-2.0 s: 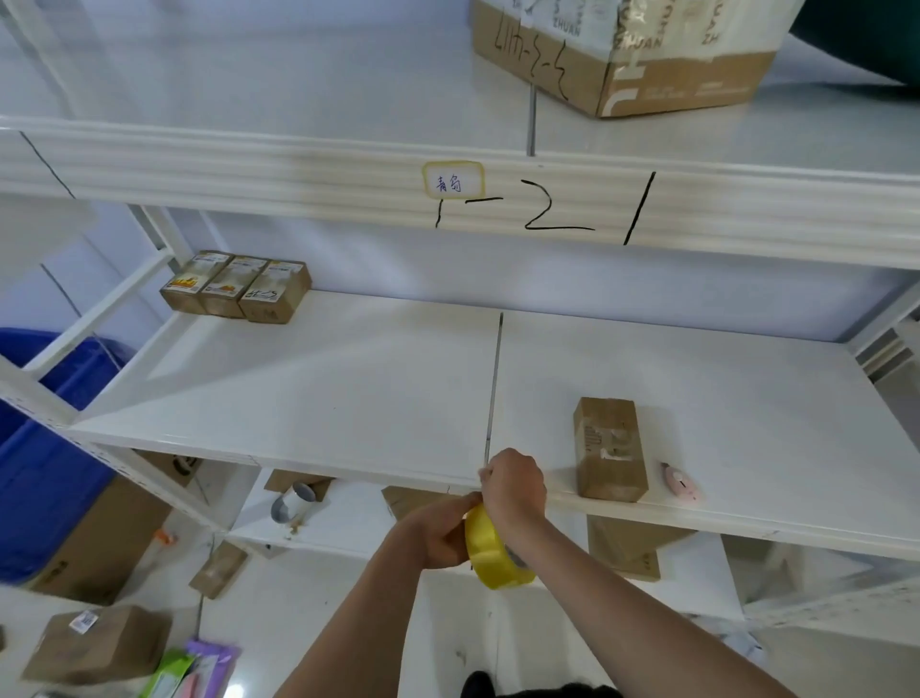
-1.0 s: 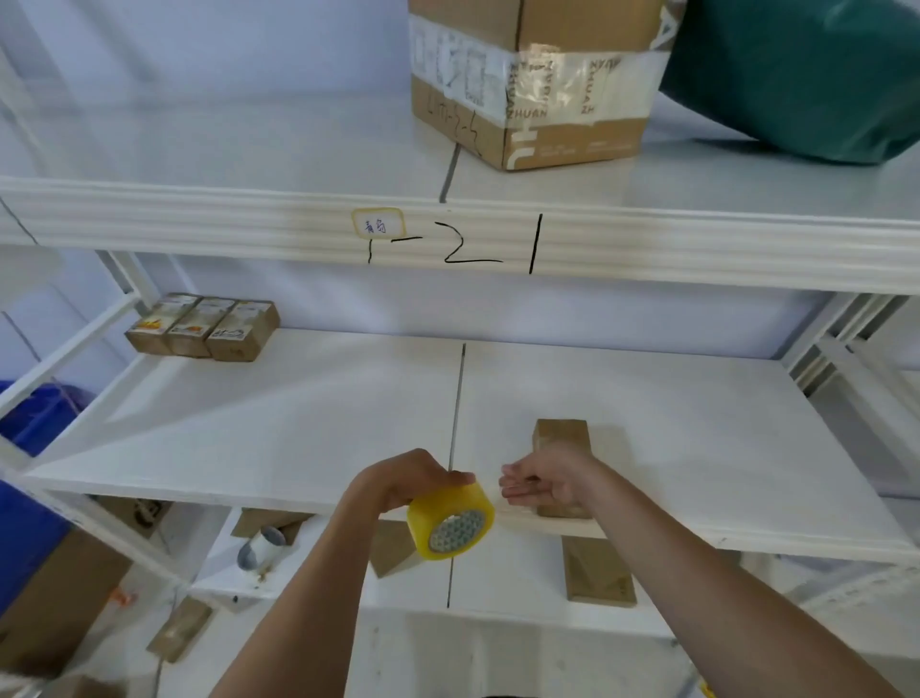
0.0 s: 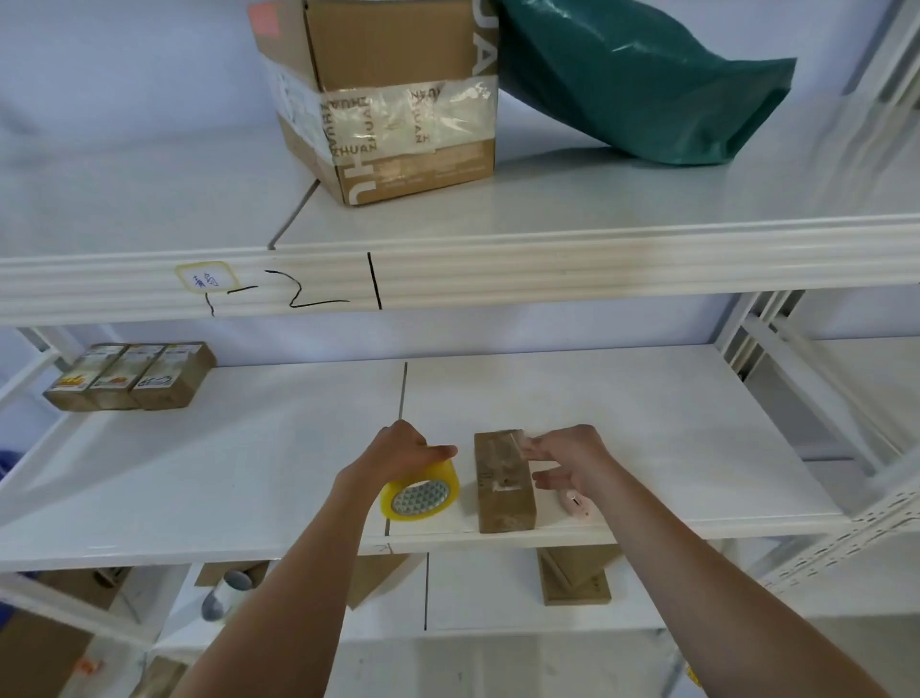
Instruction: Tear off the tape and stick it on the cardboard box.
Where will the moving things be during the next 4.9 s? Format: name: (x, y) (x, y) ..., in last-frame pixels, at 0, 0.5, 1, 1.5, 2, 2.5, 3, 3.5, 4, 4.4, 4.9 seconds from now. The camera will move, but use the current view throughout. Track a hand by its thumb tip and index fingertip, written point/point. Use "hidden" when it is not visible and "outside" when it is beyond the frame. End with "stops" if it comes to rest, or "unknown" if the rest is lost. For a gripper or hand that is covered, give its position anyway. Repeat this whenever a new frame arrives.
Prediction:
left hand: (453, 445)/(421, 464) (461, 458)/(426, 462) (463, 464)/(431, 455) (459, 463)/(429, 456) (459, 460)/(429, 456) (460, 458)/(429, 456) (458, 460)/(429, 458) (447, 457)/(420, 456) (445, 457)/(420, 455) (443, 455)/(418, 452) (445, 455)/(415, 445)
right hand: (523, 444)/(529, 449) (526, 473)/(530, 474) (529, 473)/(547, 467) (530, 467)/(538, 474) (528, 471)/(541, 480) (534, 465)/(530, 465) (515, 477)/(516, 476) (483, 474)/(513, 450) (495, 467)/(501, 427) (474, 448)/(496, 430) (465, 448)/(497, 429)

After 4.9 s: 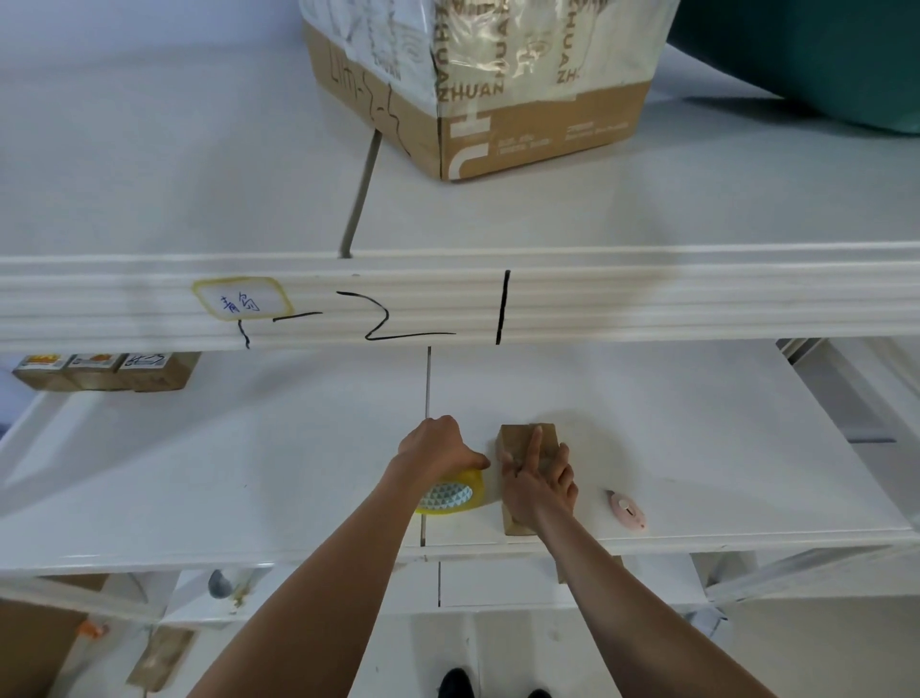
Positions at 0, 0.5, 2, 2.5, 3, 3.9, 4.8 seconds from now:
small brown cardboard box: (528, 478) (528, 478) (532, 449) (526, 439) (513, 438) (530, 448) (519, 440)
left hand: (487, 460)/(453, 447) (487, 459)/(438, 456) (473, 433)/(434, 458) (486, 432)/(437, 463) (498, 427)/(449, 463) (487, 430)/(445, 447) (506, 434)/(458, 455)
right hand: (509, 451)/(542, 428) (501, 452)/(540, 429) (532, 434)/(558, 408) (531, 418)/(532, 403) (536, 422)/(533, 407) (526, 452)/(546, 434) (544, 433)/(529, 431)

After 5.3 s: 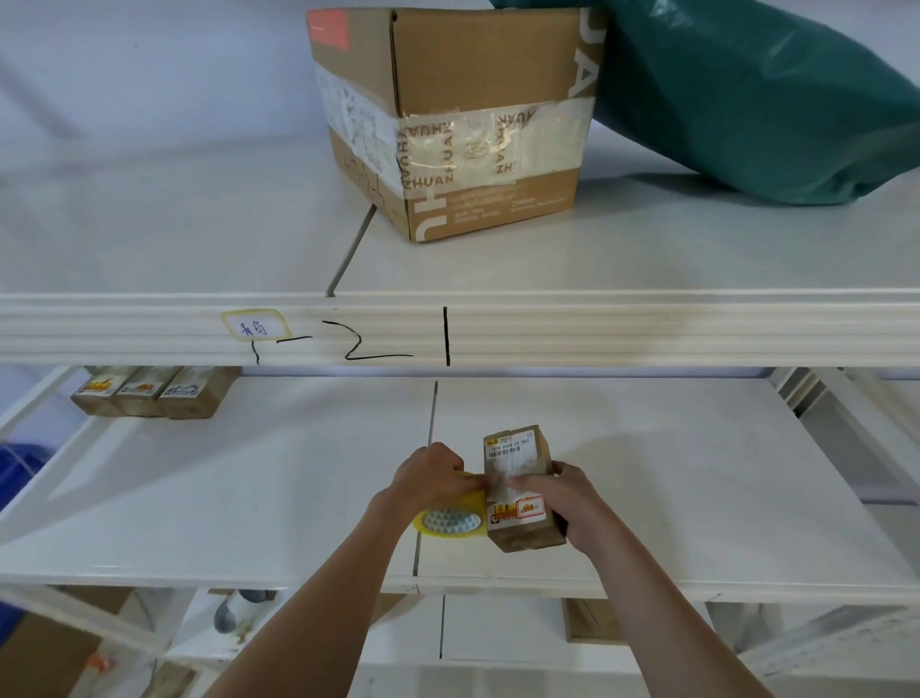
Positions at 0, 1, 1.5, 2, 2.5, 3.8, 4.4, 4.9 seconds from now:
yellow tape roll: (451, 512) (437, 508) (446, 500) (446, 498) (452, 505) (449, 500) (449, 503) (417, 503)
small brown cardboard box: (522, 488) (529, 480) (517, 468) (509, 481) (528, 487) (511, 471) (526, 486) (527, 474)
left hand: (491, 474)/(452, 492) (472, 460)/(436, 488) (473, 450)/(444, 482) (489, 454)/(450, 481) (474, 462)/(445, 494) (485, 461)/(454, 480) (472, 465)/(446, 485) (459, 468)/(416, 485)
right hand: (507, 490)/(516, 474) (524, 462)/(521, 459) (524, 445)/(506, 447) (519, 443)/(504, 477) (508, 481)/(517, 478) (513, 455)/(500, 454) (511, 487)/(515, 479) (512, 474)/(515, 466)

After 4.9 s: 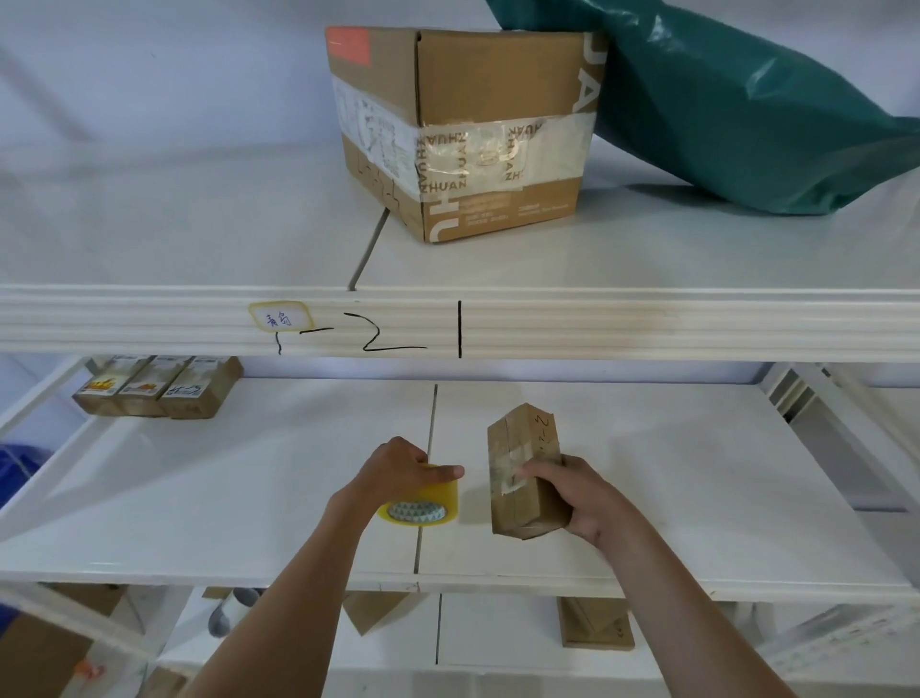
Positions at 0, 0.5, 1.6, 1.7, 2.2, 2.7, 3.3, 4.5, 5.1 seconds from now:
yellow tape roll: (418, 501) (435, 494) (451, 504) (449, 508) (420, 500) (445, 494) (456, 498) (441, 488) (440, 503)
small brown cardboard box: (526, 472) (504, 455) (526, 483) (525, 486) (521, 471) (505, 459) (525, 474) (521, 456) (513, 476)
left hand: (459, 466)/(417, 483) (467, 454)/(429, 476) (469, 463)/(447, 480) (465, 475)/(442, 490) (459, 465)/(416, 485) (477, 459)/(440, 476) (490, 458)/(454, 481) (476, 452)/(444, 471) (488, 467)/(447, 481)
right hand: (512, 472)/(514, 465) (507, 447)/(494, 445) (499, 484)/(521, 469) (499, 488)/(522, 473) (503, 470)/(530, 453) (502, 466)/(494, 459) (507, 479)/(514, 477) (527, 462)/(513, 457) (499, 464)/(506, 470)

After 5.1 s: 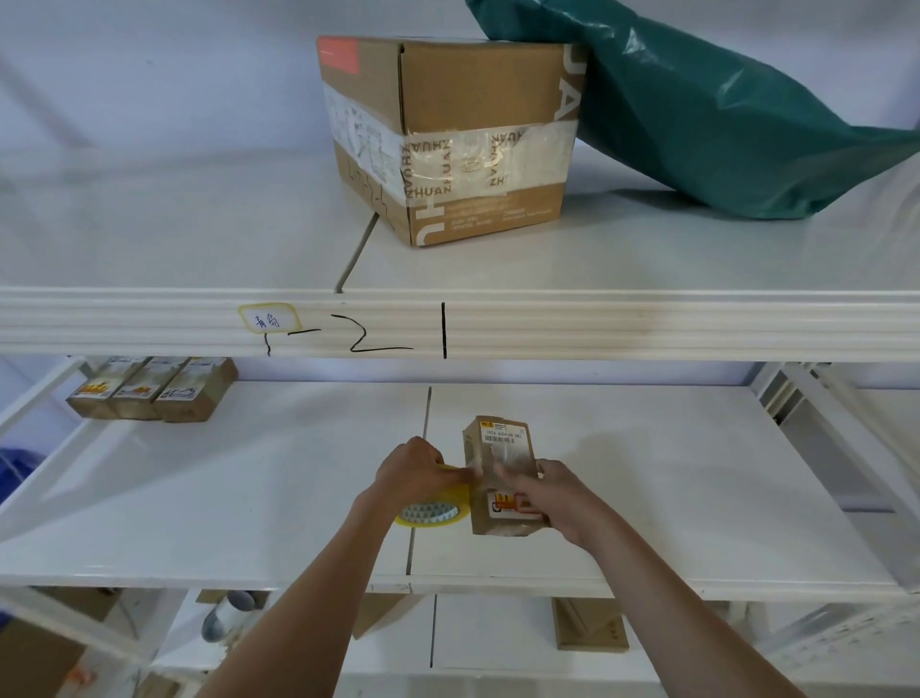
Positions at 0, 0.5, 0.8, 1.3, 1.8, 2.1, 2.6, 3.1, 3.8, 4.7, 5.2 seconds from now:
yellow tape roll: (433, 504) (450, 508) (412, 491) (434, 493) (429, 497) (437, 494) (432, 494) (441, 498) (442, 511) stops
small brown cardboard box: (505, 476) (526, 484) (521, 472) (507, 461) (492, 467) (500, 471) (518, 468) (522, 465) (520, 512) (512, 511) (512, 511)
small pink cutter: hidden hidden hidden hidden hidden hidden hidden hidden hidden (598, 540) (545, 476)
left hand: (480, 467)/(439, 482) (462, 476)/(443, 492) (455, 469)/(417, 480) (469, 463)/(436, 477) (474, 461)/(438, 475) (479, 465)/(445, 471) (466, 463)/(433, 474) (482, 465)/(442, 479) (472, 489)/(444, 491) stops
right hand: (490, 464)/(498, 471) (503, 489)/(516, 484) (505, 475)/(520, 471) (506, 460)/(497, 461) (501, 463)/(483, 461) (473, 467)/(487, 465) (510, 468)/(509, 471) (529, 460)/(514, 461) (529, 515)/(529, 522) (595, 536)/(609, 539) (538, 465)/(540, 472)

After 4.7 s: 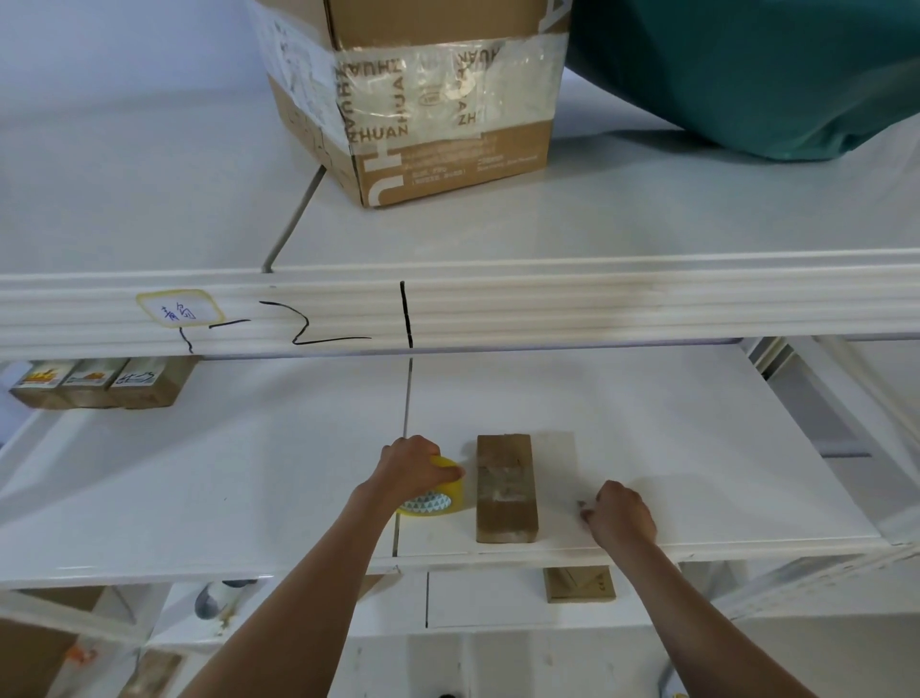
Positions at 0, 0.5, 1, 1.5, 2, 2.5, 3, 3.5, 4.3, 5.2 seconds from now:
yellow tape roll: (430, 491) (431, 491) (430, 491) (429, 491) (428, 491) (437, 492) (435, 493) (428, 499) (411, 505) (417, 519)
small pink cutter: (589, 511) (534, 452) (484, 478) (476, 480) (474, 489) (494, 473) (491, 470) (489, 469) hidden (571, 505)
left hand: (459, 463)/(433, 466) (460, 463)/(434, 467) (458, 464)/(433, 472) (456, 464)/(432, 473) (457, 466)/(431, 475) (465, 462)/(455, 463) (464, 476)/(464, 468) (461, 475)/(457, 469) (440, 459)/(436, 458) (434, 471)/(439, 475)
right hand: (586, 507)/(600, 509) (526, 440)/(529, 447) (481, 475)/(478, 485) (472, 468)/(481, 479) (469, 480)/(480, 491) (505, 463)/(499, 468) (499, 463)/(497, 464) (497, 463)/(496, 461) (558, 476)/(561, 489) (452, 477)/(443, 482)

